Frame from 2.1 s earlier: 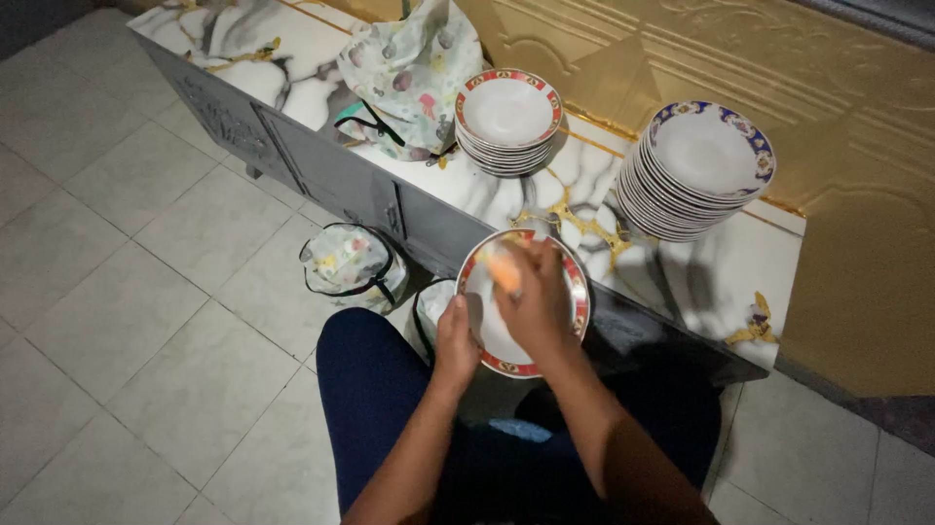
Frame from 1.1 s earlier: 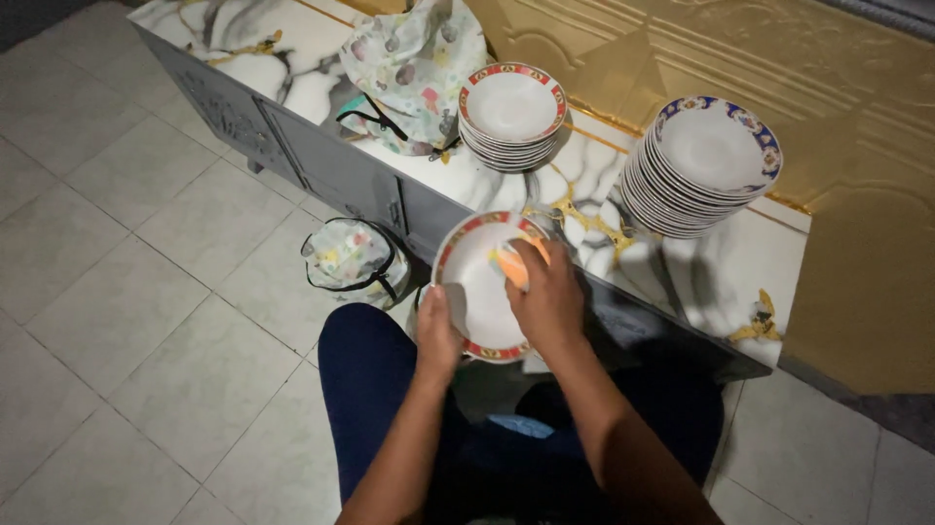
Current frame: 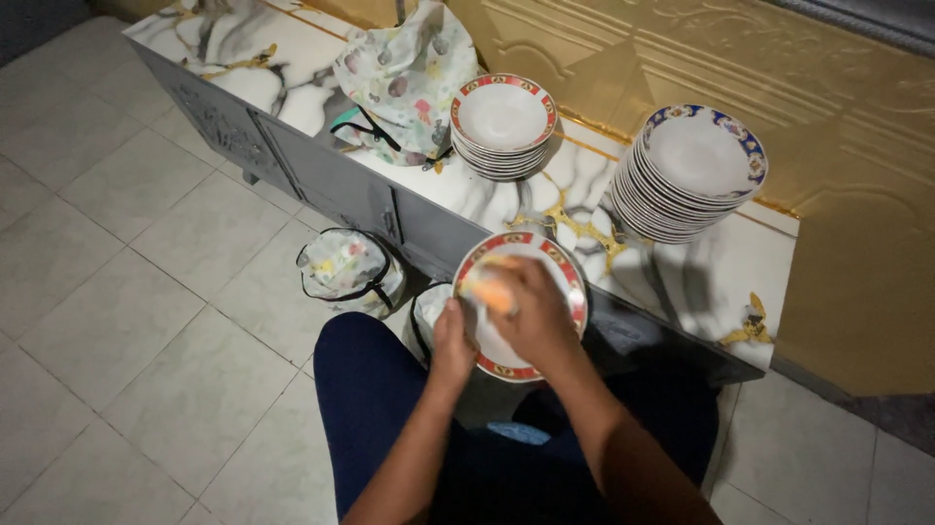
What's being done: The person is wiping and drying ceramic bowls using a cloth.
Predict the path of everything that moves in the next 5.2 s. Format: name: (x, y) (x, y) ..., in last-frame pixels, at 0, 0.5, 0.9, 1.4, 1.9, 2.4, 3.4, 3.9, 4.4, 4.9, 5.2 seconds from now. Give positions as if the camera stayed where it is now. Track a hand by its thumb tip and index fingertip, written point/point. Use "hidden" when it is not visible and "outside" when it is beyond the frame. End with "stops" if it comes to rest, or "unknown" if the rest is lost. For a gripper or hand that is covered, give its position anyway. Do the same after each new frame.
white bowl with red patterned rim: (519, 306) (524, 313) (515, 311) (486, 286) (521, 311) (507, 295) (495, 292) (492, 288) (506, 293) (520, 311) (527, 311)
orange and grey cloth: (492, 290) (508, 270) (490, 286) (508, 285) (511, 267) (482, 304) (485, 314) (490, 316) (503, 290) (531, 260) (503, 282)
left hand: (451, 302)/(476, 305) (454, 305)/(483, 303) (443, 302)/(474, 302) (427, 295)/(452, 298) (453, 303)/(479, 299) (444, 293)/(465, 291) (440, 294)/(458, 276) (439, 293)/(459, 284) (443, 302)/(470, 299) (458, 307)/(480, 299) (462, 305)/(483, 307)
right hand: (492, 311)/(486, 267) (500, 284)/(505, 244) (478, 300)/(481, 261) (507, 302)/(510, 267) (501, 282)/(506, 242) (480, 323)/(468, 285) (481, 330)/(472, 295) (487, 332)/(484, 297) (499, 305)/(501, 267) (525, 273)/(537, 234) (492, 293)/(496, 256)

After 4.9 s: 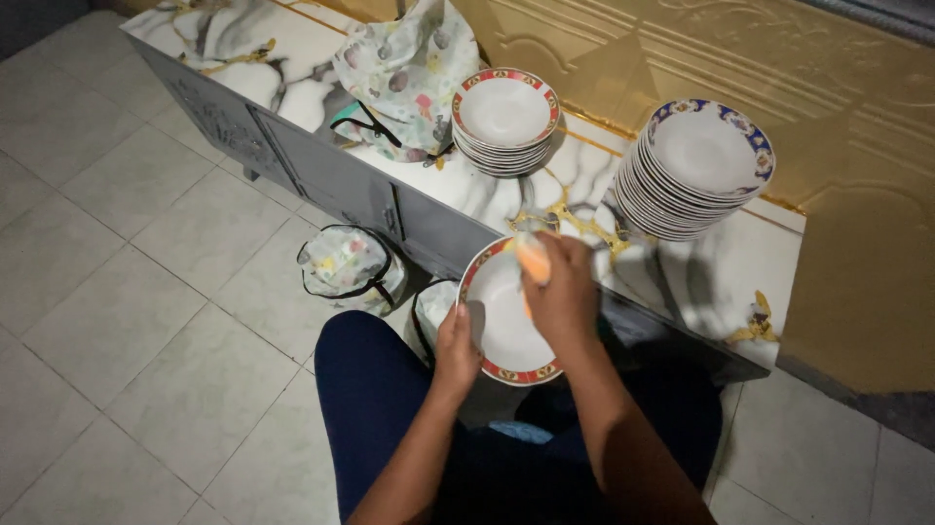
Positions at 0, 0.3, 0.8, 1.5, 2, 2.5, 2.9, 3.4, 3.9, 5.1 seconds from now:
white bowl with red patterned rim: (522, 311) (529, 310) (492, 290) (498, 299) (524, 317) (493, 296) (499, 296) (518, 314) (500, 315) (495, 294)
orange and grey cloth: (533, 260) (504, 282) (500, 330) (529, 273) (504, 278) (512, 297) (532, 284) (539, 269) (552, 294) (546, 295)
left hand: (459, 307)/(482, 298) (463, 304)/(485, 306) (427, 295)/(453, 287) (437, 305)/(456, 301) (460, 308)/(480, 305) (433, 298)/(459, 291) (439, 300)/(465, 293) (456, 307)/(481, 298) (429, 298)/(457, 300) (431, 289)/(451, 294)
right hand: (526, 272)/(538, 233) (494, 293)/(498, 255) (498, 350)/(490, 314) (524, 293)/(535, 253) (499, 295)/(496, 254) (519, 269)/(533, 239) (492, 301)/(529, 253) (497, 275)/(541, 218) (549, 275)/(546, 251) (549, 281)/(541, 270)

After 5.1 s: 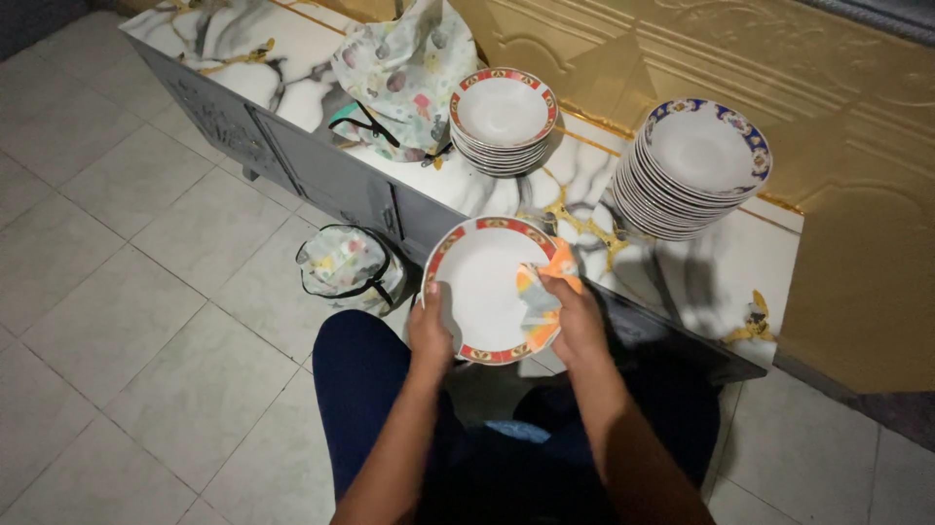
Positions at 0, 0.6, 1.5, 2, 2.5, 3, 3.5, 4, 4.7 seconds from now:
white bowl with red patterned rim: (494, 290) (497, 299) (489, 283) (499, 281) (506, 283) (503, 303) (498, 286) (505, 275) (505, 282)
left hand: (430, 286)/(450, 291) (434, 283)/(452, 280) (422, 280)/(433, 279) (432, 267)/(446, 268) (446, 288)/(461, 279) (447, 285)/(464, 275) (458, 302)/(454, 292) (472, 305)/(474, 285) (465, 314)/(471, 304)
right hand: (547, 278)/(540, 266) (549, 287)/(542, 274) (547, 283)/(538, 272) (557, 277)/(548, 265) (562, 291)/(555, 275) stops

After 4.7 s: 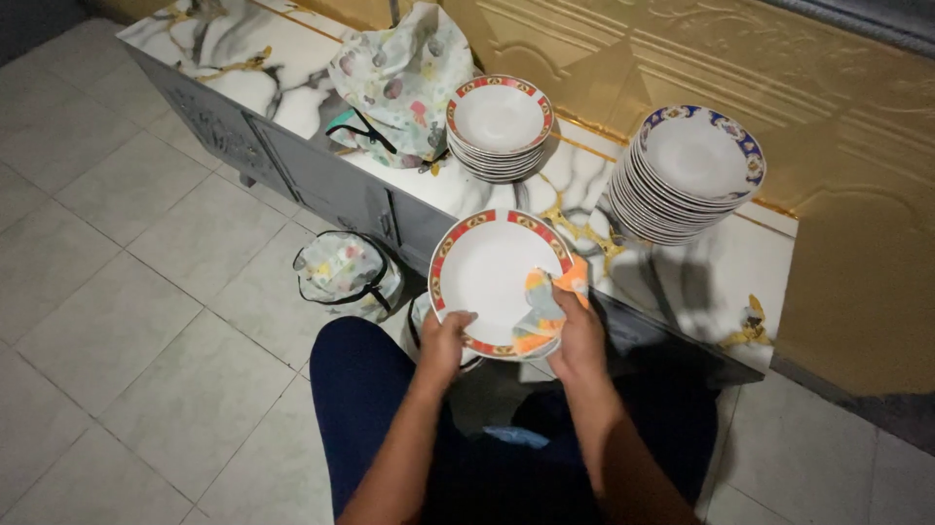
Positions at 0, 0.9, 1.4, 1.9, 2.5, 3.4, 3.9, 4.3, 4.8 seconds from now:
white bowl with red patterned rim: (503, 284) (502, 298) (492, 303) (505, 278) (496, 279) (497, 294) (493, 297) (501, 281) (502, 279)
left hand: (464, 317)/(469, 307) (456, 304)/(458, 280) (441, 311)/(453, 303) (464, 311)/(465, 283) (465, 314)/(470, 298) (448, 308)/(457, 301) (445, 308)/(455, 299) (469, 313)/(469, 292) (463, 306)/(454, 281)

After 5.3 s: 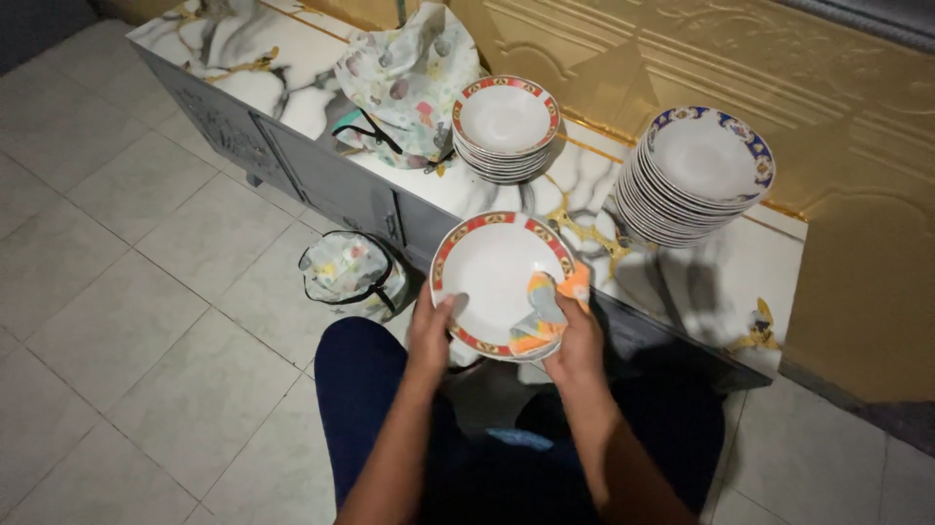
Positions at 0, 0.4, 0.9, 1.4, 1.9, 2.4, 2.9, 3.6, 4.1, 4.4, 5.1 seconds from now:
left hand: (449, 299)/(445, 275) (449, 311)/(457, 299) (452, 310)/(450, 280) (471, 318)/(469, 294) (466, 308)/(459, 289) (446, 298)/(446, 274) (444, 307)/(455, 296) (441, 301)/(448, 279) (446, 311)/(455, 296) (467, 311)/(459, 282) (464, 314)/(463, 298)

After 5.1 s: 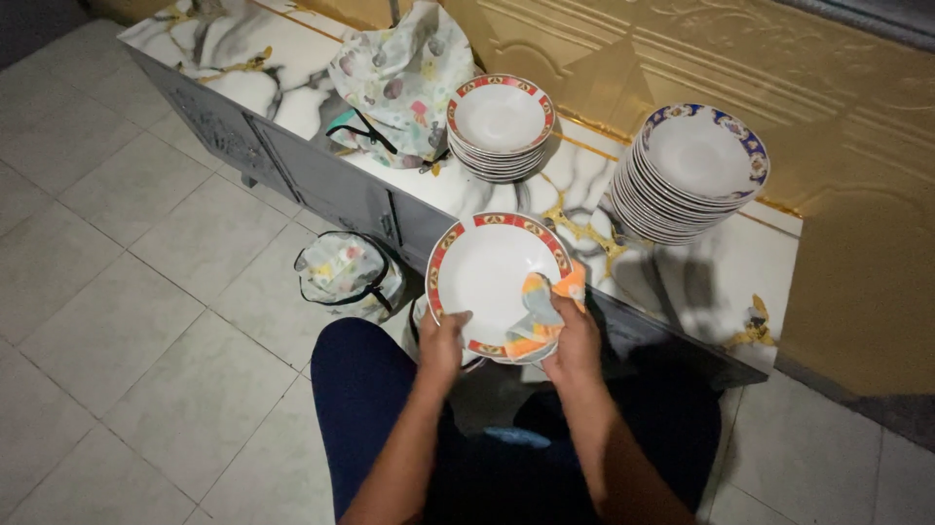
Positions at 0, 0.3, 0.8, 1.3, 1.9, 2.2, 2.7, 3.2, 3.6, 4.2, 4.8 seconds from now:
white bowl with red patterned rim: (498, 286) (491, 294) (494, 295) (503, 287) (512, 311) (497, 301) (505, 303) (510, 310) (522, 316) stops
orange and grey cloth: (542, 312) (537, 315) (539, 317) (547, 313) (531, 293) (498, 316) (494, 326) (492, 326) (497, 297) (487, 313) (487, 303)
left hand: (464, 315)/(463, 299) (435, 300)/(439, 276) (449, 306)/(455, 289) (464, 313)/(466, 293) (447, 307)/(468, 301) (434, 305)/(451, 290) (440, 304)/(465, 290) (442, 308)/(466, 299) (454, 309)/(481, 304) (451, 311)/(477, 301) (458, 306)/(476, 294)
right hand: (557, 297)/(546, 285) (549, 298)/(537, 286) (553, 298)/(540, 287) (562, 296)/(553, 279) (493, 306)/(529, 252) (489, 346)/(479, 295) (482, 349)/(470, 303) (476, 345)/(472, 306) (483, 313)/(488, 273) (475, 333)/(469, 292) (473, 318)/(471, 283)

